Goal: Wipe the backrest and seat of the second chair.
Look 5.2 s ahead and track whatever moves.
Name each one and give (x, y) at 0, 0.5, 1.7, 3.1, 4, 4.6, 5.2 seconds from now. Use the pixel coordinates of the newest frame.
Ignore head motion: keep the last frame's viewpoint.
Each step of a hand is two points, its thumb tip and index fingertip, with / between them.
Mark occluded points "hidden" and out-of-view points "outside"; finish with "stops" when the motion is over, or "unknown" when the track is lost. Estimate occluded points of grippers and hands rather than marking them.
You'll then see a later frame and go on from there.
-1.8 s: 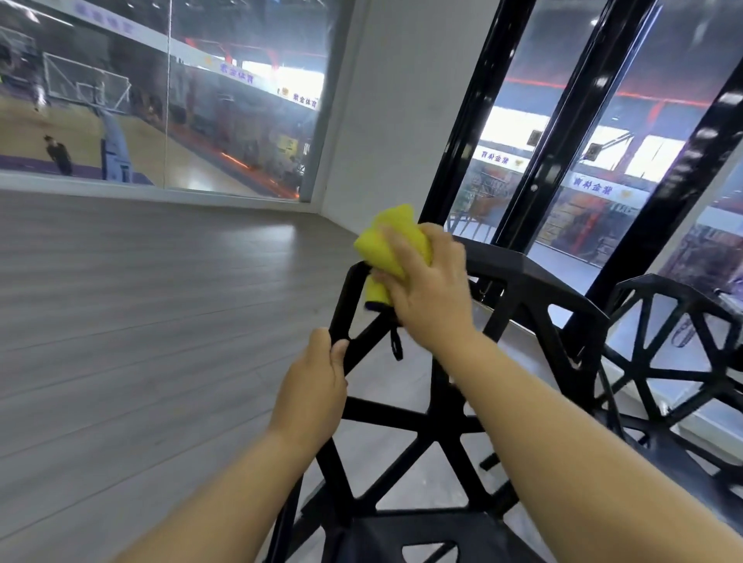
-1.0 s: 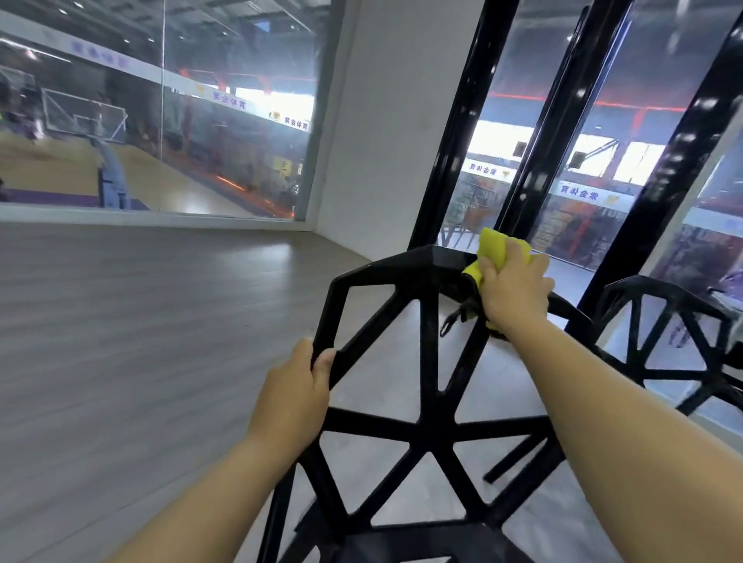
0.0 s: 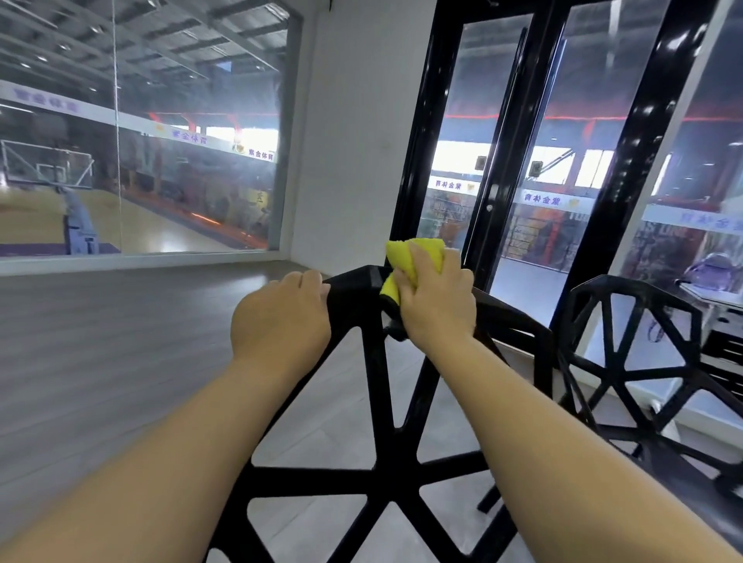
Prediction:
yellow cleaning cloth: (412, 265) (540, 320) (296, 314) (343, 471) (374, 293) (433, 370) (411, 469)
left hand: (315, 276)/(309, 290) (317, 275)/(310, 290) (210, 414)/(250, 400) (233, 405)/(235, 446) (278, 520)/(282, 508) (292, 501)/(284, 504) (291, 501)/(282, 506)
right hand: (398, 264)/(411, 242) (537, 309)/(560, 310) (282, 326)/(303, 272) (339, 508)/(341, 449) (366, 294)/(377, 253) (430, 370)/(430, 338) (408, 523)/(408, 452)

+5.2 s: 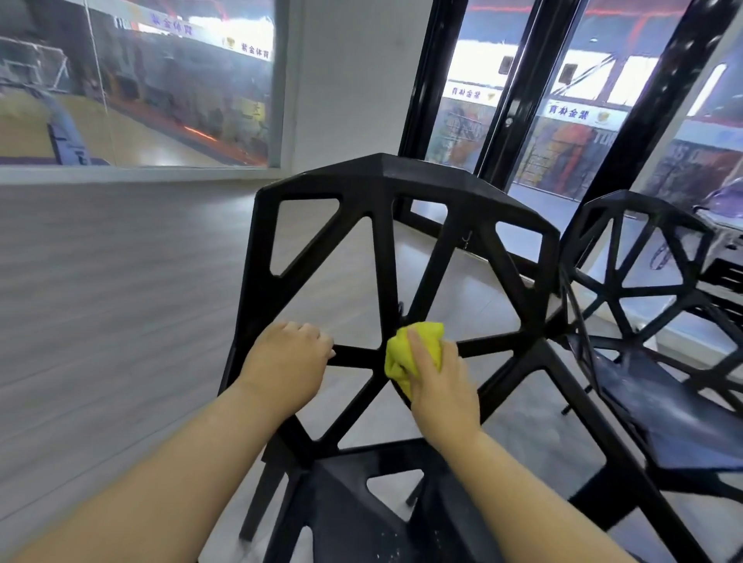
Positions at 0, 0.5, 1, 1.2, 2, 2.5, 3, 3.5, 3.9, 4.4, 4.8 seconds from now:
yellow cleaning cloth: (412, 353) (485, 244) (528, 280) (544, 229) (442, 365) (400, 375) (511, 362) (468, 428) (407, 378) (349, 440) (328, 376)
left hand: (306, 371)/(298, 372) (370, 342)/(366, 348) (385, 338)/(369, 348) (386, 336)/(369, 344) (358, 362)/(363, 365) (357, 359)/(374, 350) (351, 380)/(361, 369) (354, 367)/(365, 359) (318, 362)/(349, 326) (262, 397)/(310, 355) (230, 367)/(235, 341)
right hand: (407, 394)/(410, 338) (490, 275)/(487, 216) (539, 290)/(547, 251) (563, 230)/(574, 193) (453, 404)/(454, 347) (392, 417)/(406, 365) (523, 391)/(525, 348) (473, 442)/(474, 401) (412, 374)/(418, 342) (352, 448)/(352, 406) (314, 375)/(330, 343)

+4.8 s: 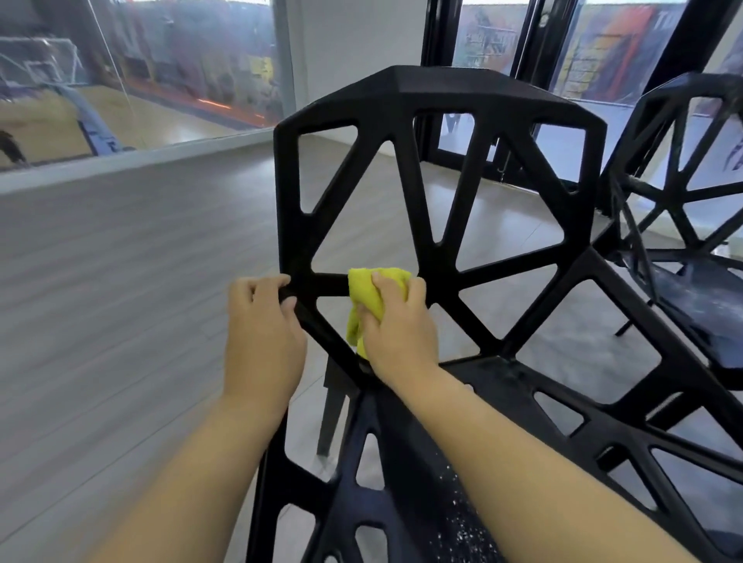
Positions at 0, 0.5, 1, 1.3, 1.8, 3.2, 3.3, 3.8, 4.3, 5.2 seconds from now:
yellow cleaning cloth: (375, 302) (373, 371) (345, 341) (392, 344) (376, 368) (347, 392) (370, 377) (379, 431) (365, 464) (329, 468)
left hand: (288, 297)/(288, 276) (276, 300)/(281, 284) (279, 309)/(293, 325) (317, 270)/(324, 288) (322, 269)/(327, 284) (311, 352)/(323, 333) (306, 376)/(323, 370) (308, 380)/(315, 395) (316, 357)/(319, 385) (277, 440)/(272, 473)
right hand: (363, 302)/(373, 272) (374, 383)/(359, 343) (332, 352)/(336, 313) (384, 349)/(390, 320) (372, 372)/(384, 351) (330, 401)/(343, 348) (366, 380)/(375, 345) (368, 439)/(374, 406) (357, 472)/(369, 429) (314, 495)/(310, 441)

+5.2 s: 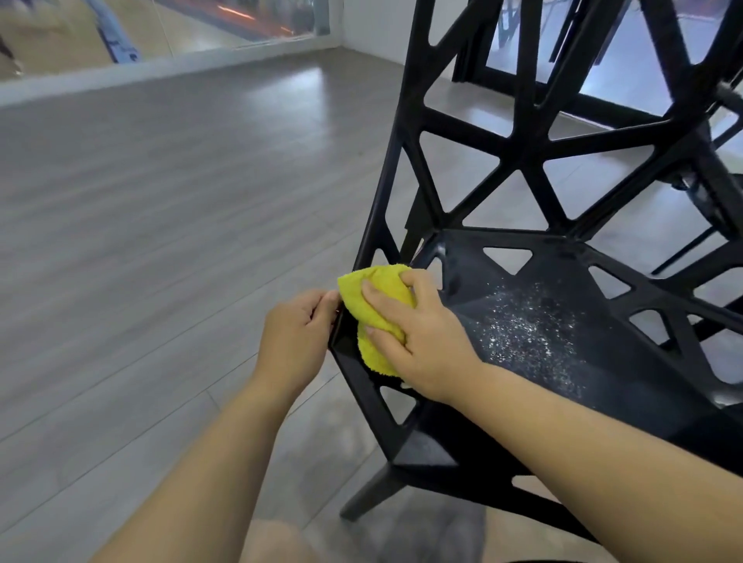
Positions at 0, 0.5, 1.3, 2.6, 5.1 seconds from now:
yellow cleaning cloth: (377, 310) (411, 330) (391, 349) (474, 229) (535, 269)
left hand: (332, 285)/(324, 317) (364, 267)/(346, 296) (375, 238)/(365, 262) (413, 266)/(403, 263) (402, 263)/(406, 269)
right hand: (366, 325)/(360, 291) (404, 330)/(393, 303) (392, 380)/(377, 337) (466, 223)/(473, 206) (531, 280)/(535, 269)

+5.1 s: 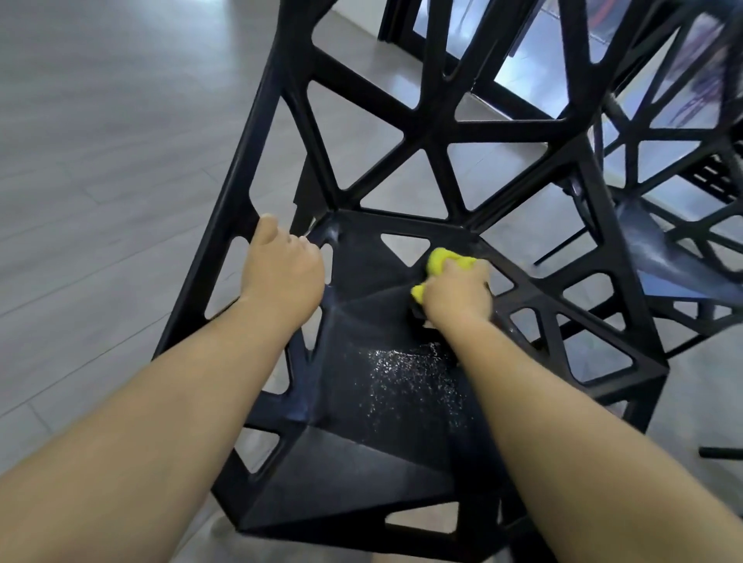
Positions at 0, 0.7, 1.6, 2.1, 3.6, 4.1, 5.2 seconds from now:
yellow cleaning cloth: (442, 272) (456, 282) (475, 270) (366, 347) (364, 374) (349, 353) (532, 392)
left hand: (291, 262)/(297, 270) (307, 281)/(304, 283) (359, 280)/(326, 272) (306, 278)/(302, 283) (309, 301)/(317, 303) (296, 325)/(297, 329) (416, 432)/(387, 378)
right hand: (438, 285)/(442, 271) (444, 296)/(451, 282) (470, 276)/(477, 264) (360, 356)/(347, 321) (357, 393)/(351, 357) (318, 379)/(345, 345) (513, 396)/(529, 363)

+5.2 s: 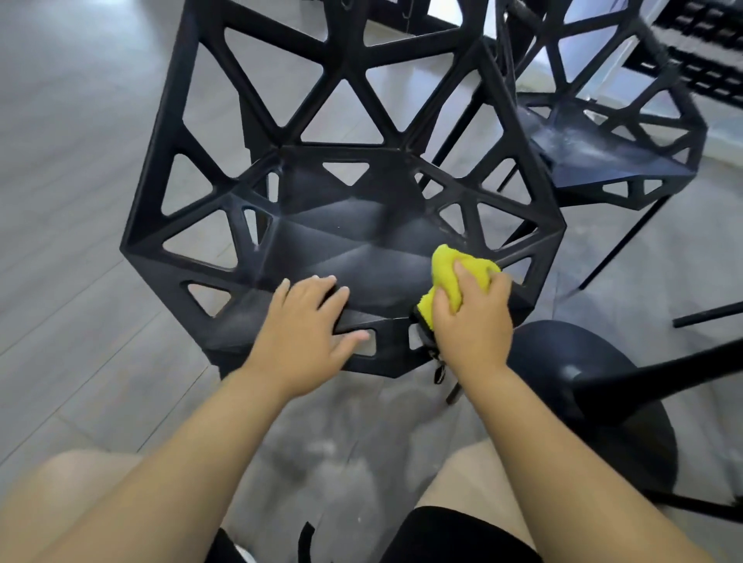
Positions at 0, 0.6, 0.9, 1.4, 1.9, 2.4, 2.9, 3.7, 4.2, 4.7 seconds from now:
yellow cleaning cloth: (456, 282) (361, 297) (473, 281) (381, 332) (423, 303) (456, 263) (426, 254) (398, 224) (402, 217) (425, 219)
left hand: (360, 333)/(336, 302) (331, 338)/(324, 294) (314, 347)/(324, 294) (259, 353)/(272, 296) (349, 313)/(329, 301) (360, 290)/(334, 285) (358, 287)/(343, 267) (357, 286)/(342, 263) (351, 285)/(340, 264) (353, 252)/(339, 253)
right hand: (440, 288)/(451, 259) (357, 312)/(346, 288) (466, 281)/(463, 257) (370, 354)/(362, 323) (415, 307)/(416, 282) (462, 263)/(466, 250) (425, 286)/(426, 278) (401, 231)/(403, 233) (411, 236)/(406, 228) (434, 231)/(424, 223)

